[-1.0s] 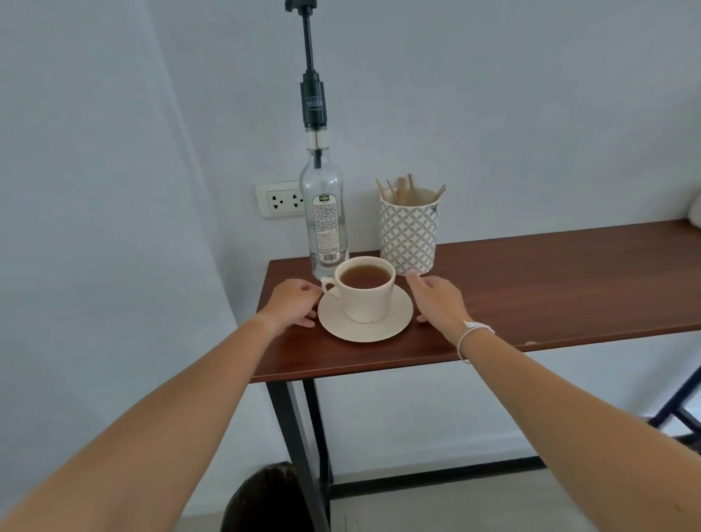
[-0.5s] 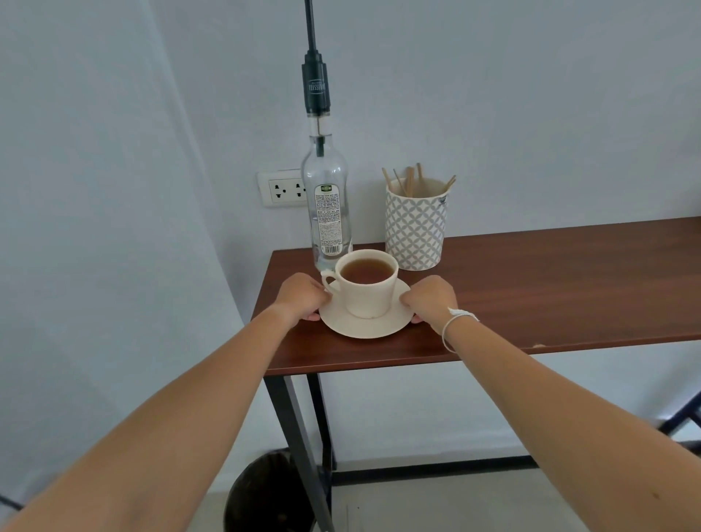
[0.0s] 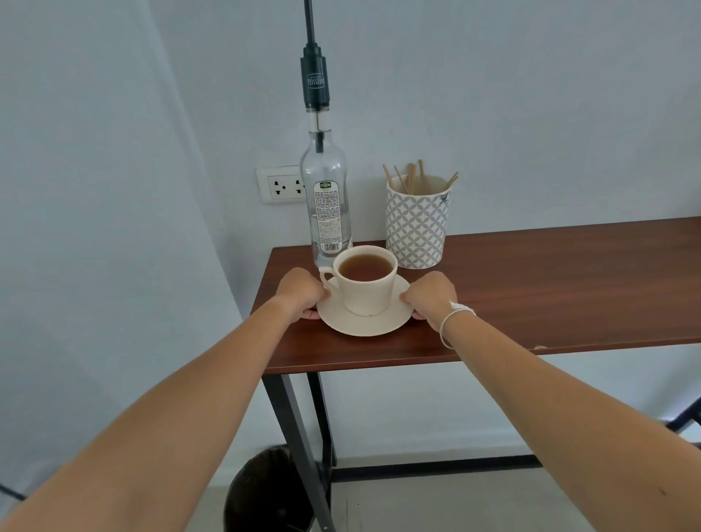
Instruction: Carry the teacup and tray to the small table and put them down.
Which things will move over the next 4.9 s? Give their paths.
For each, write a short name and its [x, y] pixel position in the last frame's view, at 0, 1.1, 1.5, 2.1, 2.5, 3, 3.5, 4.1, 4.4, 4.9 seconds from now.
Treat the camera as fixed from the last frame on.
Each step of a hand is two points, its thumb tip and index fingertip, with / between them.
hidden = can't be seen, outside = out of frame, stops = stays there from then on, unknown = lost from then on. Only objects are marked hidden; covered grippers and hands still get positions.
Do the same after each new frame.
cream teacup with saucer: [365, 292] [344, 289] [277, 296] [74, 349] outside outside hidden hidden hidden hidden
left hand: [327, 294]/[328, 289] [304, 294]/[307, 291] [235, 303]/[237, 296] [8, 370]/[15, 367] outside unknown
right hand: [408, 292]/[410, 293] [386, 296]/[390, 294] [321, 303]/[325, 298] [140, 343]/[148, 331] outside outside unknown

